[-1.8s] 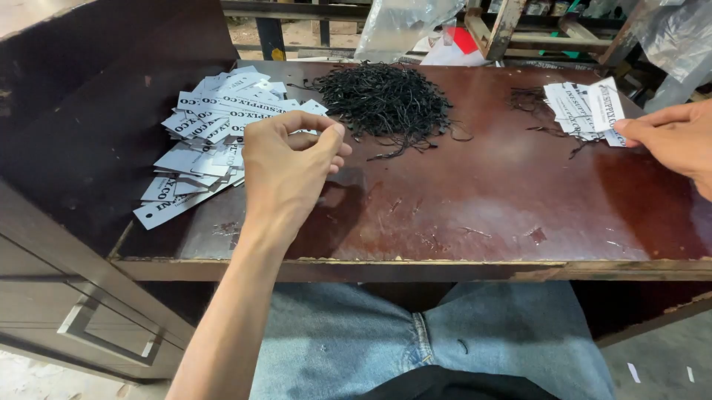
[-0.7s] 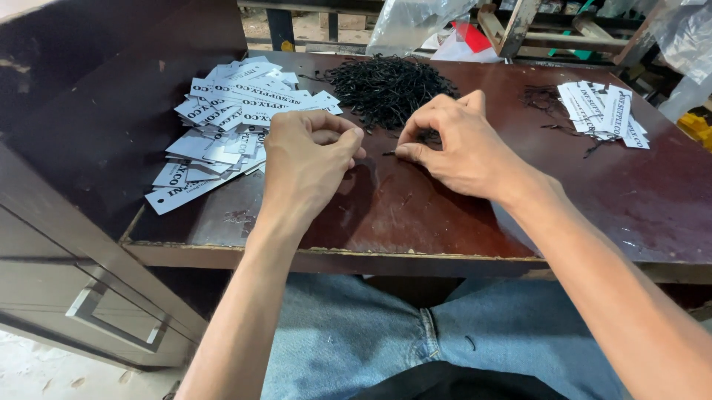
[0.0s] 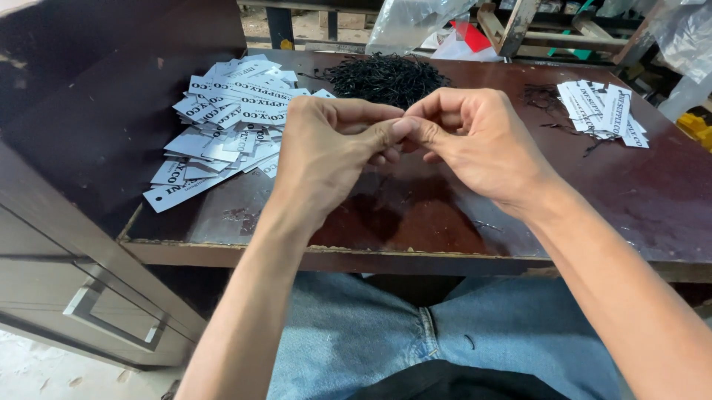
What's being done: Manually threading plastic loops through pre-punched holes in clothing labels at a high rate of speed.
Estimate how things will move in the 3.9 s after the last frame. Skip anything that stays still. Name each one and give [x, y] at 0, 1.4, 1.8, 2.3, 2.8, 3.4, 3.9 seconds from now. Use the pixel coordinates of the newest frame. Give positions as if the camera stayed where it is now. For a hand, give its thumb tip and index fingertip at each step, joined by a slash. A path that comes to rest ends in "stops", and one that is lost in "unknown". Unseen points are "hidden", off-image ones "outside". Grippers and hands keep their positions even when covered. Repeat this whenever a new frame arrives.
white printed clothing label: [311, 98] [311, 98] [312, 104] [321, 104] [403, 126] [403, 133] [392, 149]
black plastic loop string: [404, 122] [389, 145] [394, 152] [393, 154] [405, 145] [414, 143] [408, 145]
left hand: [413, 121]/[410, 120] [389, 125]/[389, 141] [317, 112]/[317, 97] [323, 108]/[324, 97] [397, 137]/[395, 117] [401, 149]/[406, 126] [411, 158]/[421, 127]
right hand: [396, 124]/[399, 133] [388, 149]/[380, 137] [396, 144]/[395, 143] [396, 146]/[397, 142] [410, 133]/[403, 135] [405, 136]/[399, 134] [403, 126]/[400, 136]

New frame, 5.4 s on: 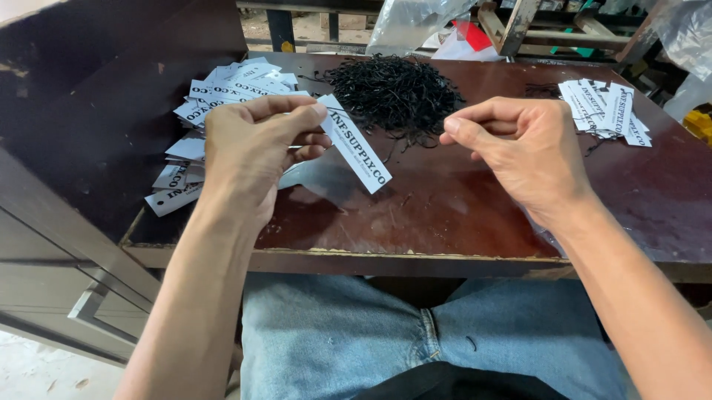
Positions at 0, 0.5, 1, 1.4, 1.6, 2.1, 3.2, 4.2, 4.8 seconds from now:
white printed clothing label: [353, 143] [338, 134] [340, 139] [348, 142] [367, 152] [365, 176] [367, 115] [376, 109] [383, 106]
black plastic loop string: [392, 123] [390, 128] [396, 129] [353, 139] [363, 148] [372, 146] [363, 116] [373, 116] [369, 114]
left hand: [328, 110]/[322, 109] [308, 102]/[300, 108] [311, 106]/[305, 114] [317, 104]/[316, 110] [339, 110]/[333, 113] [360, 123]/[352, 124] [333, 77]/[322, 81] [335, 81]/[330, 89] [336, 78]/[332, 82]
right hand: [444, 125]/[442, 124] [456, 138]/[454, 133] [468, 142]/[468, 140] [440, 171]/[438, 167] [410, 146]/[402, 138] [375, 128]/[368, 120] [389, 152]/[394, 164] [418, 157]/[410, 150] [420, 142]/[409, 140]

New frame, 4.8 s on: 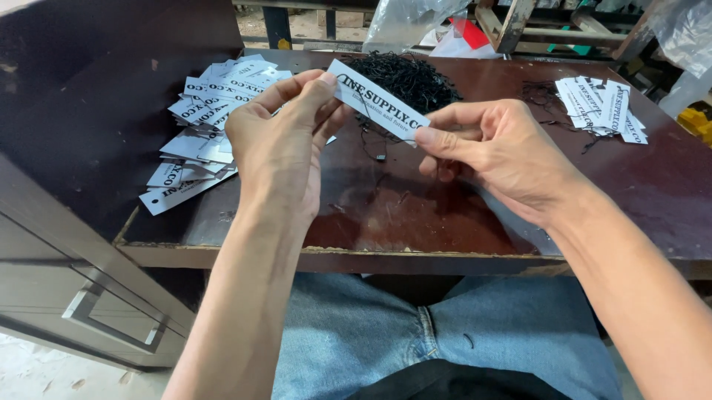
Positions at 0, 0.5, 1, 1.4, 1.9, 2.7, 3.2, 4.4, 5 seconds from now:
white printed clothing label: [378, 103] [549, 56] [602, 101] stops
black plastic loop string: [364, 111] [549, 65] [599, 106] [595, 109] [595, 109] [595, 109] [595, 109] hidden hidden
black plastic loop string: [373, 150] [373, 150] [373, 150] [373, 150] [393, 140] [416, 162] [401, 167] hidden hidden
left hand: [332, 76]/[327, 79] [317, 92]/[319, 90] [313, 111]/[316, 113] [364, 124]/[375, 133] [377, 139]/[394, 130] [435, 151]/[439, 142] [397, 124]/[404, 128] [269, 73]/[280, 81] [264, 71]/[276, 82]
right hand: [417, 140]/[405, 138] [560, 90]/[560, 94] [624, 100]/[644, 109] [406, 147]/[401, 139] [400, 135]/[402, 146] [411, 119]/[411, 124] [434, 99]/[430, 98] [446, 108]/[432, 108] [383, 117]/[385, 117]

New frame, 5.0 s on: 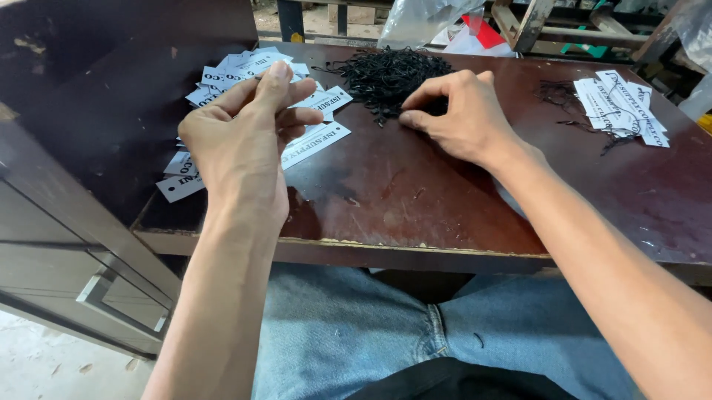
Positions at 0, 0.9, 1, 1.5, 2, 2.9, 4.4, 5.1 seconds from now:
white printed clothing label: [320, 106] [320, 106] [320, 106] [331, 101] [337, 99] [417, 101] [435, 122] [451, 152]
black plastic loop string: [398, 118] [383, 135] [385, 135] [397, 131] [404, 156] [432, 145] [454, 146] [432, 110]
left hand: [287, 60]/[298, 73] [393, 95]/[381, 169] [401, 106]/[383, 172] [420, 139]/[404, 143] [320, 112]/[322, 96] [416, 116]/[405, 87] [436, 144]/[442, 113] [433, 114]/[428, 113]
right hand: [400, 112]/[402, 113] [382, 101]/[365, 99] [395, 105]/[373, 104] [400, 113]/[398, 114] [438, 113]/[435, 113] [445, 118]/[441, 114] [451, 101]/[448, 124] [428, 98]/[422, 109]

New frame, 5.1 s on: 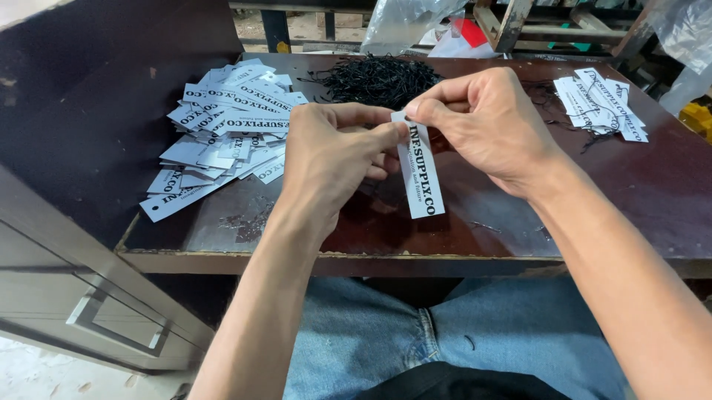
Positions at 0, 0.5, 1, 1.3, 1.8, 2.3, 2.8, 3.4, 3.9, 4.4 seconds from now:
white printed clothing label: [419, 164] [415, 159] [365, 130] [340, 130] [364, 137] [442, 110] [627, 77] [604, 104] stops
black plastic loop string: [407, 120] [404, 128] [389, 126] [390, 129] [393, 157] [419, 153] [617, 96] hidden hidden hidden
black plastic loop string: hidden hidden hidden hidden hidden hidden [473, 128] [455, 131] [431, 126] [394, 141]
left hand: [407, 124]/[403, 123] [391, 129]/[395, 138] [338, 109]/[338, 114] [312, 106]/[308, 115] [346, 107]/[342, 115] [371, 109]/[369, 109] [357, 124]/[366, 132] [367, 143]/[377, 162] [389, 130]/[399, 138] [399, 129]/[400, 125]
right hand: [403, 108]/[398, 118] [406, 119]/[402, 117] [438, 136]/[432, 132] [466, 147]/[458, 146] [439, 163]/[429, 151] [469, 145]/[460, 137] [628, 91]/[632, 106] [460, 137]/[462, 133] [443, 112]/[441, 121] [395, 143]/[399, 142]

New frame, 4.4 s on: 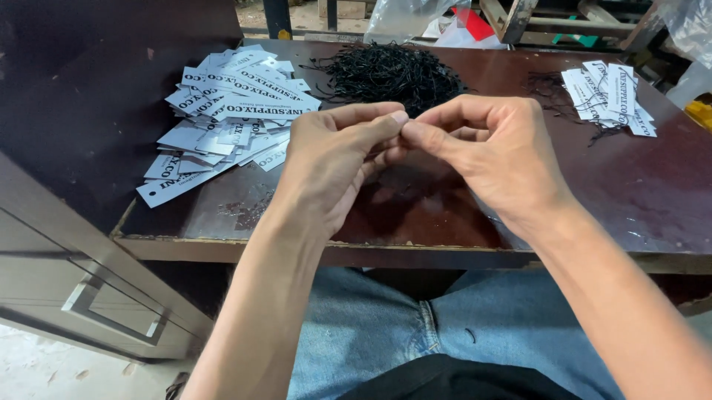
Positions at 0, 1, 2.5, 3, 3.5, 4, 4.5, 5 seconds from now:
white printed clothing label: [268, 108] [268, 108] [361, 115] [403, 110] [405, 111] [399, 112] [401, 155] [414, 160]
black plastic loop string: [405, 124] [454, 122] [418, 153] [418, 146] [418, 147] [419, 145] [412, 111] [407, 111]
left hand: [406, 117]/[406, 114] [468, 189]/[474, 181] [370, 120]/[363, 105] [408, 116]/[408, 107] [409, 116]/[413, 117] [408, 120]/[410, 111] [424, 112]/[408, 113] [408, 115]/[405, 117]
right hand: [401, 132]/[405, 132] [462, 62]/[458, 68] [419, 113]/[417, 117] [413, 115]/[406, 120] [412, 111]/[407, 118] [420, 91]/[411, 118] [407, 110]/[408, 122] [409, 99]/[402, 103]

